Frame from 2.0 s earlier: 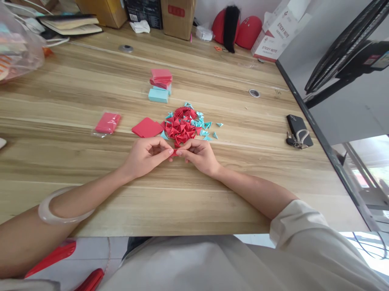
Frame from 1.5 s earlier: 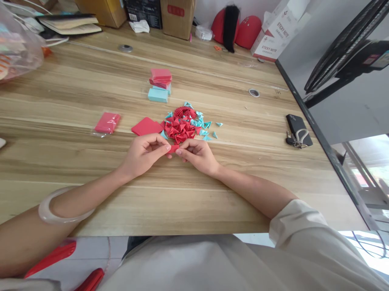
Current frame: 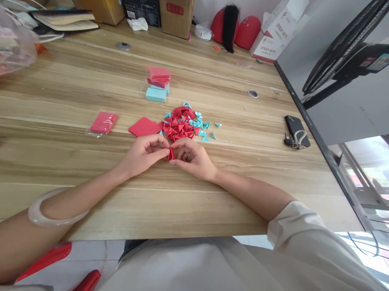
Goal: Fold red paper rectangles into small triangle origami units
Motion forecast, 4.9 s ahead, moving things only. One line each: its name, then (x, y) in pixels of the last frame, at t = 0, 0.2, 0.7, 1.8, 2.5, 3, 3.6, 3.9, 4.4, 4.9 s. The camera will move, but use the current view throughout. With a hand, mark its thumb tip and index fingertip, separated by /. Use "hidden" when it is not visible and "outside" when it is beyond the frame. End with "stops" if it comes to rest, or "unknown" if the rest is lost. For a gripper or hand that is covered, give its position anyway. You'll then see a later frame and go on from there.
small folded red paper: (171, 154) (168, 154) (167, 159) (163, 158) (163, 158) (167, 158) (169, 159) (169, 159) (171, 159) (172, 162)
left hand: (173, 152)/(170, 151) (169, 150)/(170, 150) (167, 153)/(173, 157) (169, 151)/(170, 155) (170, 153)/(170, 156) (170, 153)/(169, 156) (172, 155)/(170, 157) (171, 155)/(168, 158) (170, 157)/(168, 159) (175, 158)/(172, 161)
right hand: (170, 164)/(172, 150) (176, 153)/(174, 150) (176, 156)/(176, 155) (176, 163)/(169, 164) (175, 163)/(169, 166) (180, 159)/(172, 153) (173, 156)/(175, 161) stops

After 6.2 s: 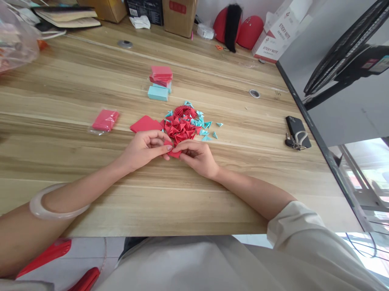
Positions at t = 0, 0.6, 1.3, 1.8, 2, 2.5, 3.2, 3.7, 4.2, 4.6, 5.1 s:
left hand: (176, 149)/(171, 145) (175, 155)/(172, 145) (175, 154)/(173, 148) (176, 154)/(172, 151) (176, 155)/(172, 152) (176, 155)/(172, 152) (176, 156)/(171, 153) (178, 158)/(172, 154) (177, 158)/(172, 153) (178, 156)/(173, 149) (178, 151)/(175, 152)
right hand: (179, 156)/(173, 154) (174, 157)/(173, 157) (175, 153)/(178, 152) (174, 157)/(179, 149) (174, 156)/(179, 150) (175, 152)/(179, 151) (176, 150)/(181, 153) (175, 150)/(182, 153) (177, 149)/(181, 153) (174, 151)/(176, 151) (176, 150)/(181, 155)

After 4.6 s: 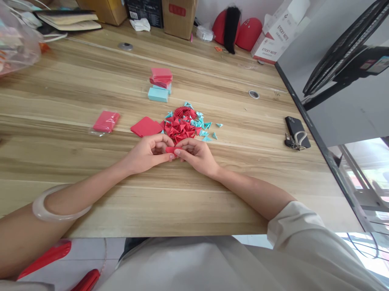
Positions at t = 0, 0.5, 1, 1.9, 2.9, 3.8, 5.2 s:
left hand: (178, 157)/(173, 150) (178, 151)/(175, 153) (178, 153)/(171, 155) (177, 156)/(171, 150) (175, 155)/(170, 147) (175, 155)/(171, 149) (171, 151)/(170, 154)
right hand: (174, 152)/(176, 152) (176, 151)/(181, 156) (175, 151)/(184, 156) (174, 155)/(178, 157) (175, 153)/(183, 156) (175, 153)/(183, 156) (172, 159)/(175, 161)

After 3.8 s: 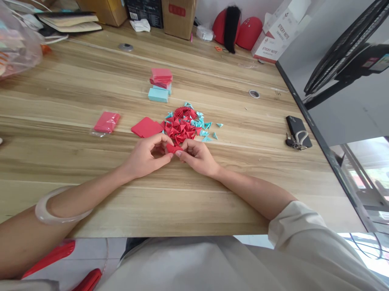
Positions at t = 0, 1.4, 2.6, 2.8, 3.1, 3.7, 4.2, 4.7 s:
right hand: (176, 153)/(183, 157) (172, 159)/(176, 161) (178, 147)/(179, 155) (178, 147)/(180, 156) (177, 148)/(178, 157) (174, 152)/(176, 159) (173, 156)/(175, 157) (174, 155)/(177, 160)

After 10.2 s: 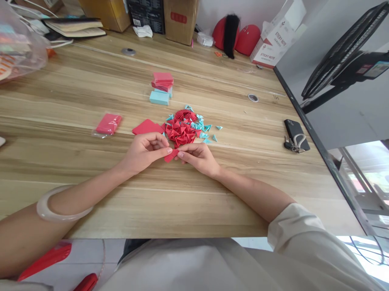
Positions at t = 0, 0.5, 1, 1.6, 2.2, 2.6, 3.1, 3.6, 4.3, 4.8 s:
left hand: (174, 151)/(168, 149) (174, 150)/(168, 149) (177, 152)/(172, 153) (177, 155)/(172, 154) (176, 155)/(172, 154) (176, 159)/(174, 158) stops

